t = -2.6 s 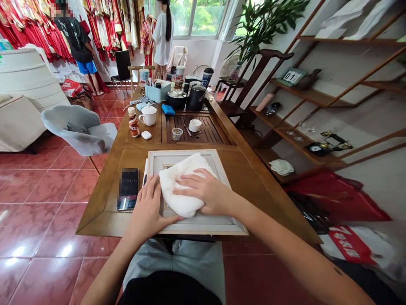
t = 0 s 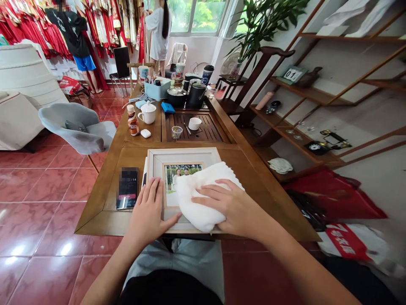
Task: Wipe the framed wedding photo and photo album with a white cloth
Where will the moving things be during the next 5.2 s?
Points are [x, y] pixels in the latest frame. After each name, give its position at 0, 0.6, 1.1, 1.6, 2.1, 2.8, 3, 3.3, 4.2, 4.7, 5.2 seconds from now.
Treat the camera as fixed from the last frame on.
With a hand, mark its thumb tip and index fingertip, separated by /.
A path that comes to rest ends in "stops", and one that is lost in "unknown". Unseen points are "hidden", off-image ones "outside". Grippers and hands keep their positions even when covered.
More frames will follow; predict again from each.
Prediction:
white cloth: [207, 196] [210, 178] [209, 177] [200, 194] [208, 168] [212, 168] [215, 173] [226, 203] [185, 171] [191, 193] [215, 190]
right hand: [214, 214]/[192, 201] [215, 198]/[194, 185] [211, 195]/[193, 181] [210, 212]/[188, 203] [210, 185]/[194, 173] [211, 183]/[196, 171] [216, 190]/[198, 177] [236, 224]/[207, 208] [191, 190]/[172, 178] [203, 212]/[181, 203] [225, 208]/[202, 198]

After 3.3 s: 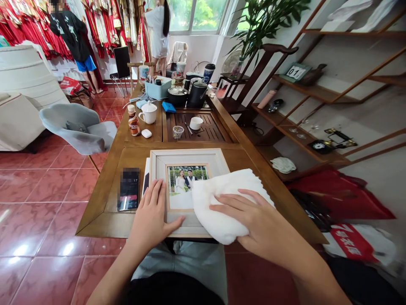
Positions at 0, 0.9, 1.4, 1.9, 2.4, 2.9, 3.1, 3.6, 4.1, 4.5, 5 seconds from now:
white cloth: [230, 204] [187, 172] [193, 194] [218, 191] [210, 179] [207, 171] [205, 175] [198, 175] [197, 181] [196, 184] [182, 162]
right hand: [240, 226]/[209, 209] [193, 191]/[174, 179] [206, 214]/[183, 205] [228, 210]/[205, 199] [219, 200]/[198, 189] [212, 190]/[193, 178] [209, 197]/[190, 184] [198, 196]/[184, 179] [199, 201]/[183, 185] [198, 206]/[183, 191] [189, 177]/[169, 166]

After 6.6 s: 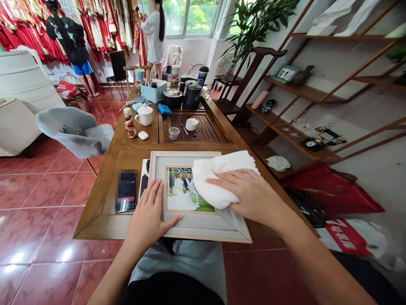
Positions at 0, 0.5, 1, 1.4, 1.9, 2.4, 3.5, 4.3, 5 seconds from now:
white cloth: [223, 178] [230, 208] [225, 195] [212, 159] [221, 185] [219, 184] [217, 191] [202, 199] [195, 197]
right hand: [229, 194]/[208, 182] [244, 232]/[209, 211] [235, 214]/[209, 196] [213, 173]/[201, 161] [227, 205]/[206, 188] [227, 203]/[207, 185] [228, 212]/[203, 195] [210, 221]/[184, 208] [206, 218]/[179, 206]

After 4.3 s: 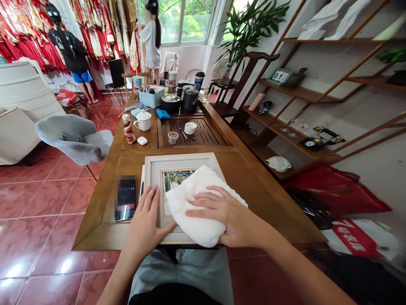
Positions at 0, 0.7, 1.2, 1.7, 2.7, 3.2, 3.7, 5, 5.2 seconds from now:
white cloth: [203, 205] [196, 203] [198, 188] [198, 196] [194, 196] [189, 197] [188, 191] [190, 182] [192, 169]
right hand: [213, 229]/[186, 215] [208, 225]/[180, 213] [207, 210]/[182, 196] [209, 217]/[182, 203] [200, 214]/[179, 202] [199, 215]/[177, 204] [196, 210]/[177, 199] [197, 200]/[179, 188] [194, 186]/[180, 174]

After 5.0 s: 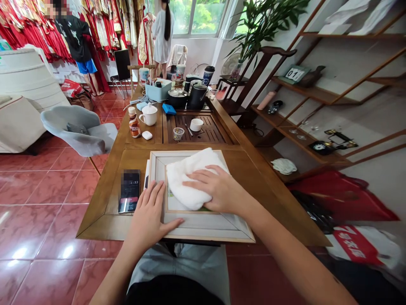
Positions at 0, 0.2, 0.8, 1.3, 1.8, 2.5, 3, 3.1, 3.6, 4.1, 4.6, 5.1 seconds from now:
white cloth: [195, 178] [198, 166] [182, 164] [202, 163] [206, 184] [203, 193] [205, 188] [211, 182] [226, 177] [256, 188] [255, 189] [251, 172]
left hand: [182, 219]/[167, 183] [182, 219]/[168, 183] [182, 219]/[167, 184] [183, 219]/[167, 182] [183, 219]/[167, 183] [182, 219]/[167, 183] [182, 218]/[166, 184] [182, 218]/[166, 184] [181, 216]/[167, 183] [157, 198]/[152, 180] [154, 197]/[150, 179] [148, 198]/[144, 179]
right hand: [201, 197]/[184, 184] [199, 182]/[186, 170] [184, 181]/[166, 170] [202, 179]/[186, 169] [212, 203]/[190, 192] [207, 209]/[187, 198] [209, 208]/[189, 197] [211, 205]/[192, 193] [231, 193]/[212, 178] [244, 198]/[234, 181] [239, 198]/[232, 185] [251, 182]/[248, 162]

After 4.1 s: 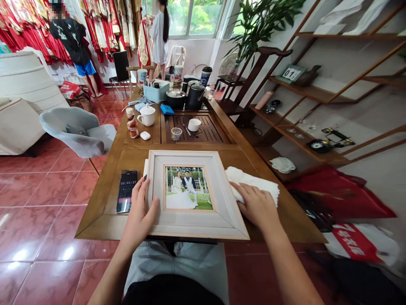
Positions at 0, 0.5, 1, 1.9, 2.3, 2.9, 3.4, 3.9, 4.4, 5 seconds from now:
white cloth: [252, 186] [252, 188] [247, 170] [213, 155] [223, 178] [239, 218] [234, 219] [218, 220] [194, 220] [184, 208]
framed wedding photo: [189, 188] [188, 187] [182, 188] [182, 189] [181, 188] [181, 189] [183, 189] [187, 189] [189, 189] [190, 190]
left hand: [155, 197]/[150, 179] [151, 196]/[148, 179] [146, 197]/[141, 179] [185, 222]/[177, 189] [183, 222]/[175, 189] [179, 211]/[176, 188] [154, 191]/[164, 178] [156, 193]/[166, 179] [157, 192]/[166, 178] [150, 195]/[148, 176]
right hand: [241, 196]/[231, 180] [236, 197]/[229, 183] [246, 180]/[244, 160] [208, 168]/[194, 157] [222, 199]/[203, 184] [241, 245]/[216, 221] [231, 243]/[208, 220] [210, 248]/[187, 222] [175, 249]/[161, 224] [180, 236]/[160, 219]

